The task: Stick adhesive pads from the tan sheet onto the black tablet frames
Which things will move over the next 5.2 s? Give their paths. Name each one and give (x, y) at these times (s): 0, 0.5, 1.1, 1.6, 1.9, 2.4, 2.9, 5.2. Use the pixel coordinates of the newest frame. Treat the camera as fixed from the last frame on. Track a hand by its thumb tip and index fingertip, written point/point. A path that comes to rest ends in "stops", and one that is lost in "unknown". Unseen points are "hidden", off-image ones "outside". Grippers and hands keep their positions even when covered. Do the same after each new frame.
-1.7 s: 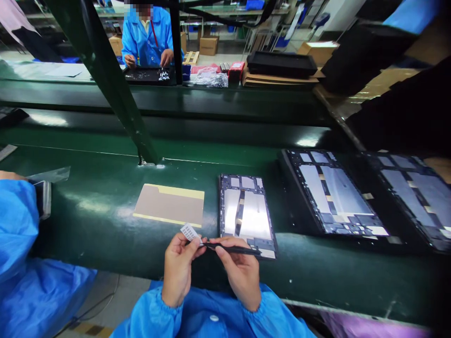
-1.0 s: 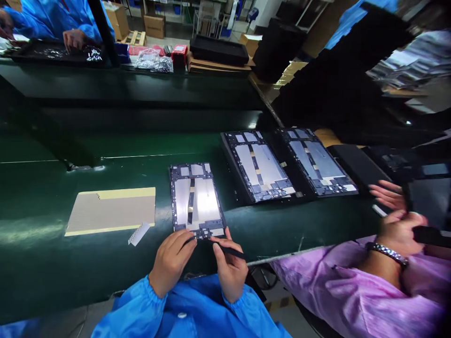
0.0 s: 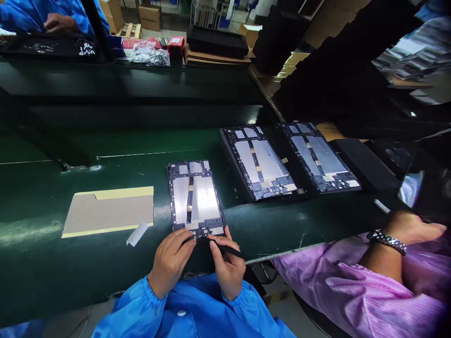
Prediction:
black tweezers: (227, 249) (215, 268) (231, 257) (229, 259) (227, 260) (226, 260) (225, 260) hidden
left hand: (191, 245)/(196, 243) (192, 245)/(197, 240) (194, 246)/(197, 241) (193, 246)/(197, 241) (193, 246)/(197, 242) (193, 246)/(198, 242) (196, 246)/(199, 240) (233, 153)/(230, 155)
right hand: (213, 244)/(215, 244) (205, 254)/(201, 250) (216, 249)/(216, 249) (215, 249)/(215, 251) (213, 249)/(212, 251) (213, 249)/(211, 251) (212, 249)/(210, 251) (244, 181)/(248, 169)

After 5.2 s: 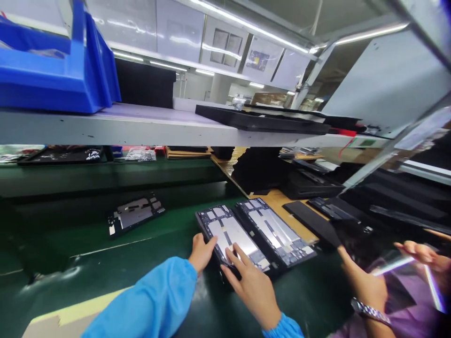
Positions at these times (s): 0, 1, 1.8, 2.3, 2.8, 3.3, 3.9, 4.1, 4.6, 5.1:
black tweezers: hidden hidden (78, 297) (117, 293) outside outside outside outside (189, 327) (79, 292)
black tablet frame: (231, 238) (174, 313) stops
left hand: (212, 235)/(211, 236) outside outside outside outside outside outside outside outside outside

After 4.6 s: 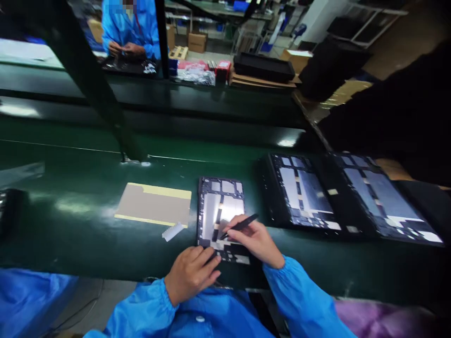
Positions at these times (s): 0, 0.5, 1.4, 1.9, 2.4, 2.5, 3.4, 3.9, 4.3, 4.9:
black tweezers: (240, 225) (150, 176) (225, 217) (253, 249) (250, 248) (249, 248) (238, 226) (202, 222) (199, 238) (213, 238)
left hand: (217, 272)/(220, 259) (145, 211)/(138, 201) (157, 219)/(156, 213) (227, 256)/(226, 244) (227, 257)/(227, 246) (228, 258)/(228, 248) (191, 250)/(192, 239) (172, 235)/(176, 234) (179, 239)/(174, 227) (173, 241)/(175, 231)
right hand: (225, 231)/(225, 227) (136, 183)/(148, 177) (212, 228)/(216, 220) (240, 255)/(242, 250) (238, 255)/(239, 251) (237, 256)/(238, 252) (224, 228)/(228, 224) (189, 229)/(191, 225) (186, 240)/(182, 238) (195, 240)/(197, 237)

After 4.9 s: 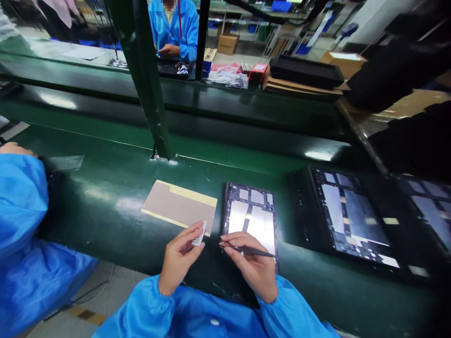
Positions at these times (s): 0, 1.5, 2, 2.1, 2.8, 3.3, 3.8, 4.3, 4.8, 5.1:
black tweezers: (248, 251) hidden hidden hidden hidden hidden (258, 251) (251, 251) (275, 271) (305, 305)
small white sticker strip: (199, 234) (212, 255) (213, 257) (214, 258) (211, 262) (210, 257) (204, 254) (204, 254) (182, 250) (176, 244)
left hand: (202, 244)/(203, 234) (209, 249)/(209, 248) (212, 258)/(214, 257) (212, 260)/(216, 259) (221, 265)/(216, 266) (217, 257)/(212, 259) (218, 256)/(206, 258) (218, 256)/(207, 257) (187, 251)/(183, 242) (209, 262)/(210, 249)
right hand: (227, 248)/(230, 245) (241, 244)/(231, 243) (222, 262)/(215, 256) (224, 263)/(216, 258) (224, 262)/(221, 269) (224, 260)/(216, 267) (255, 250)/(239, 251) (245, 250)/(236, 249) (267, 270)/(260, 266) (288, 292)/(281, 287)

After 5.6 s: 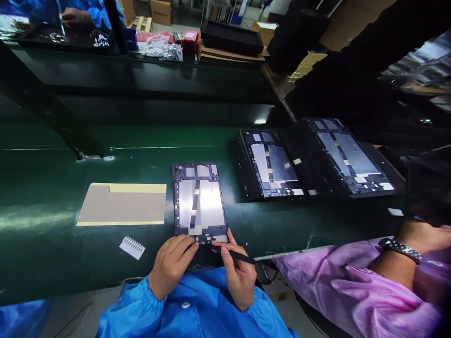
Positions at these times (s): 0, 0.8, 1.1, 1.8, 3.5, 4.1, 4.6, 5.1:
black tweezers: (236, 254) (236, 254) (236, 254) (235, 253) hidden hidden (252, 216) (110, 178)
black tablet frame: (271, 163) (271, 163) (271, 163) (271, 163) (270, 162) (258, 179) (206, 224) (204, 209)
left hand: (190, 250)/(197, 246) (190, 250)/(198, 245) (190, 250)/(198, 245) (194, 251)/(202, 245) (248, 161)/(243, 155) (239, 171)/(222, 159) (178, 242)/(175, 221) (118, 220)/(115, 205)
right hand: (223, 249)/(217, 248) (223, 249)/(217, 248) (222, 249)/(217, 246) (222, 249)/(217, 246) (282, 185)/(278, 176) (283, 199)/(280, 186) (237, 215)/(231, 216) (95, 181)/(108, 181)

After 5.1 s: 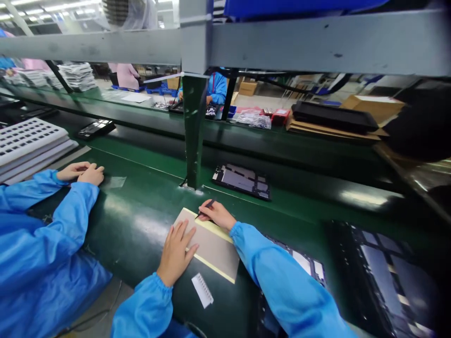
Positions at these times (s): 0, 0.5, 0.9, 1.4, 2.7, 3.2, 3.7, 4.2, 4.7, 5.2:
black tweezers: (206, 208) (203, 208) (324, 322) outside outside outside outside outside outside outside
left hand: (194, 245)/(195, 230) (194, 244)/(196, 230) (254, 328)/(254, 310) outside/(284, 327) outside outside outside outside outside outside
right hand: (196, 206)/(203, 210) (197, 206)/(202, 208) (311, 319)/(306, 316) outside outside outside outside outside outside outside

